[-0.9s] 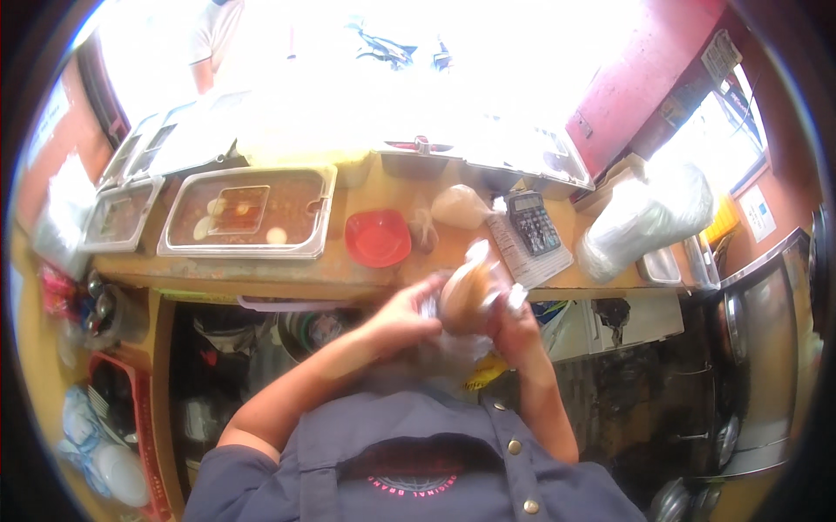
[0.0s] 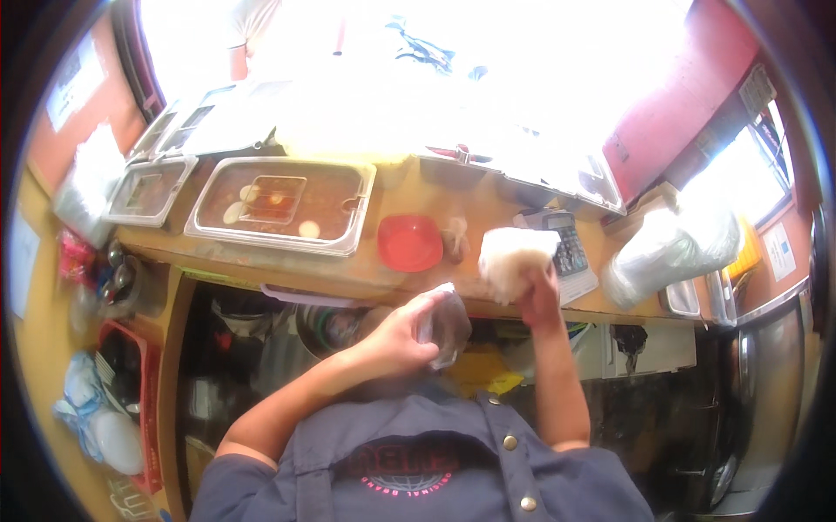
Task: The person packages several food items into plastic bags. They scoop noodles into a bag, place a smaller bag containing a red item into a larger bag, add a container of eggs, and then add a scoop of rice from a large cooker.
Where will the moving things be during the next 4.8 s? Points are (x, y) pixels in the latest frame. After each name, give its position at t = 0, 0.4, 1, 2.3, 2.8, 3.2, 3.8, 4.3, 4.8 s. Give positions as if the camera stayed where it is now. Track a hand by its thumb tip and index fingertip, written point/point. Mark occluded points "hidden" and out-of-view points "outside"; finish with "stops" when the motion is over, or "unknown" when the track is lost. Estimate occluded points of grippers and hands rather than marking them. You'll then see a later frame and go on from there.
translucent plastic carrier bag: (444, 333) (448, 336) (413, 337) (261, 171) (283, 165) (313, 165) (312, 159) (262, 142) (182, 83)
tiny tied bag of dark sauce: (456, 240) (456, 240) (481, 261) hidden hidden hidden hidden hidden hidden
left hand: (430, 345)/(447, 292) (434, 347)/(452, 292) (405, 351)/(413, 294) (275, 45)/(285, 20) (238, 104)/(245, 89) (318, 190)/(293, 142) (312, 194)/(270, 144) (250, 72)/(260, 72) (178, 34)/(177, 40)
right hand: (517, 269)/(512, 241) (449, 337)/(440, 333) (483, 276)/(471, 256) (553, 267)/(538, 268) (538, 275)/(535, 275) (526, 284)/(527, 284) (519, 289)/(522, 287) (511, 266)/(513, 266) (516, 269)/(520, 264)

